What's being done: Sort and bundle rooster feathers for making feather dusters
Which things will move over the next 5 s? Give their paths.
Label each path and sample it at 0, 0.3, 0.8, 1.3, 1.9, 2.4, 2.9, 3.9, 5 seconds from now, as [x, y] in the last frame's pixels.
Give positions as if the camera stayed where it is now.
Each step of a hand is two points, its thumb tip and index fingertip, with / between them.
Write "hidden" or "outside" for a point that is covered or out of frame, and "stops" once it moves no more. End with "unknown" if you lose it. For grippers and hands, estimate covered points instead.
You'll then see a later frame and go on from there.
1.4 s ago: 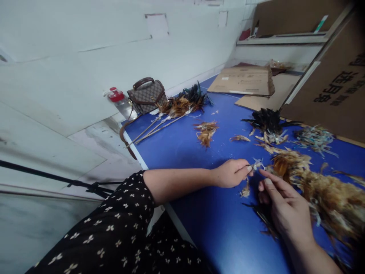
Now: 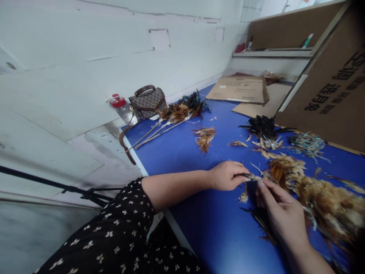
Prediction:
small feather tuft: [246, 177] [229, 143] [218, 143] [209, 143] stops
brown feather bundle: [261, 221] [261, 221] [261, 221] [282, 228] [303, 223] [275, 225] [258, 222] [252, 219] [253, 221]
white plastic string: hidden hidden hidden hidden [287, 223] [264, 206] [275, 219] [270, 216] [269, 224]
left hand: [250, 182]/[250, 181] [224, 144]/[227, 145] [220, 143]/[222, 137] [263, 209]/[262, 208] [285, 239]/[278, 215] [273, 222]/[265, 213] [283, 232]/[266, 214] [267, 224]/[261, 214] [269, 226]/[261, 219]
right hand: [258, 184]/[256, 180] [277, 175]/[273, 171] [357, 215]/[348, 206] [305, 221]/[293, 207] [306, 235]/[314, 249] [319, 256]/[314, 225] [267, 231]/[267, 229] [279, 239]/[278, 231] [271, 240]/[272, 240]

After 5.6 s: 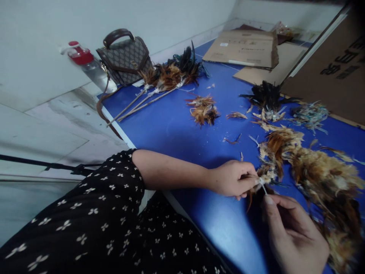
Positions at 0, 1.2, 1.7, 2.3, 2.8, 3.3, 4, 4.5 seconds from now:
brown feather bundle: [253, 189] [247, 177] [256, 198] [257, 197] [256, 197] [258, 194] [262, 197] [259, 196]
white plastic string: [263, 186] [282, 193] [263, 198] [261, 204] [266, 191] [258, 207] [283, 196] [264, 189]
left hand: [262, 190]/[254, 183] [277, 175]/[251, 172] [277, 201]/[262, 197] [276, 203]/[259, 195] [278, 199]/[261, 193] [262, 202]/[255, 198] [258, 204]/[249, 200] [252, 201]/[248, 200]

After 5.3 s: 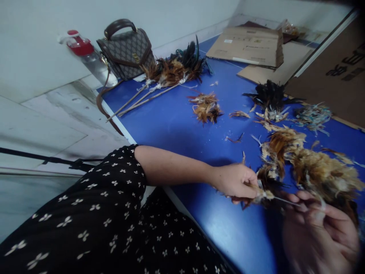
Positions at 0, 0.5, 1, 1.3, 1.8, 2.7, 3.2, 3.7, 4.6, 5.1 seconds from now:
brown feather bundle: [252, 198] [251, 180] [260, 193] [261, 196] [254, 201] [248, 164] [252, 168] [253, 200] [247, 199] [251, 180]
brown feather bunch with pale quills: hidden hidden hidden hidden hidden [250, 220] [236, 216] stops
white plastic string: [288, 202] [335, 217] stops
left hand: [264, 210]/[253, 199] [261, 179]/[252, 179] [283, 197]/[262, 190] [273, 206]/[258, 196] [276, 210]/[259, 194] [271, 159]/[252, 159] [276, 163]/[258, 161] [283, 224]/[263, 204] [273, 216]/[257, 206] [272, 183]/[262, 186]

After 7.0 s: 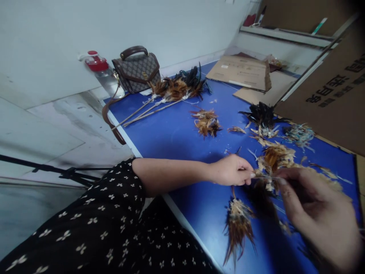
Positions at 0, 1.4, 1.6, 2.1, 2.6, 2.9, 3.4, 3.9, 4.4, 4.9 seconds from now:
brown feather bundle: [251, 176] [250, 171] [251, 170] [249, 165] [244, 175] [253, 181] [249, 167] [244, 169] [239, 174] [243, 173]
white plastic string: [267, 177] [254, 171] [254, 170] [251, 165] [253, 175] [255, 181] [253, 167] [254, 170] [249, 168] [251, 173]
left hand: [258, 180]/[250, 184] [260, 175]/[250, 175] [257, 171]/[250, 173] [254, 166]/[248, 167] [241, 176]/[243, 179] [252, 183]/[248, 184] [254, 168]/[251, 169] [261, 163]/[252, 166] [259, 163]/[250, 163] [266, 171]/[256, 166]
right hand: [275, 182]/[273, 179] [256, 178]/[256, 180] [253, 177]/[251, 180] [250, 175]/[247, 178] [246, 180]/[243, 180] [256, 178]/[257, 182] [248, 175]/[245, 175] [250, 174]/[252, 172] [245, 175]/[246, 172] [254, 177]/[252, 177]

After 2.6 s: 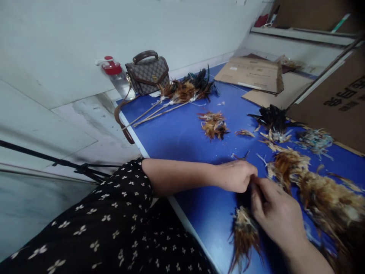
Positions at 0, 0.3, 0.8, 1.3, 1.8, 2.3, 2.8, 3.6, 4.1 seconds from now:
brown feather bundle: [252, 181] [262, 189] [258, 173] [252, 175] [247, 179] [251, 179] [256, 180] [248, 178] [249, 178]
white plastic string: [263, 183] [265, 189] [263, 173] [264, 176] [258, 174] [261, 181] [268, 180] [263, 167] [263, 167]
left hand: [248, 182]/[250, 185] [260, 190]/[256, 191] [263, 174]/[260, 175] [272, 170]/[261, 172] [269, 170]/[259, 169] [277, 179]/[265, 172] [277, 187]/[264, 177] [277, 173]/[256, 169] [270, 177]/[256, 171]
right hand: [254, 187]/[251, 186] [266, 185]/[266, 190] [257, 182]/[253, 181] [259, 181]/[261, 179] [254, 181]/[254, 178] [264, 184]/[261, 184] [274, 183]/[271, 182] [256, 178]/[251, 182] [257, 182]/[256, 182]

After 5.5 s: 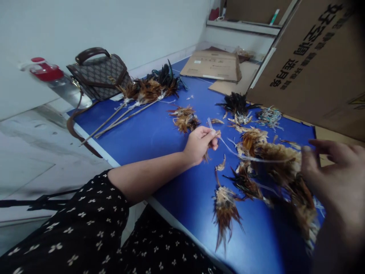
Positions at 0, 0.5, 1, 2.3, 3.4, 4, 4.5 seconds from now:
brown feather bundle: [209, 148] [221, 159] [223, 165] [217, 174] [220, 175] [221, 175] [222, 172]
white plastic string: [245, 158] [227, 147] [232, 149] [233, 160] [231, 159] [231, 163] [234, 158]
left hand: [220, 130]/[212, 134] [236, 147]/[225, 149] [235, 155]/[228, 154] [231, 165]/[229, 161] [238, 166]/[229, 160] [234, 170]/[227, 160] [233, 157]/[230, 160]
right hand: [295, 146]/[295, 142] [226, 155]/[228, 155] [232, 154]/[235, 156] [232, 163]/[234, 170] [232, 161]/[235, 164] [230, 161]/[232, 159] [232, 158]/[234, 156]

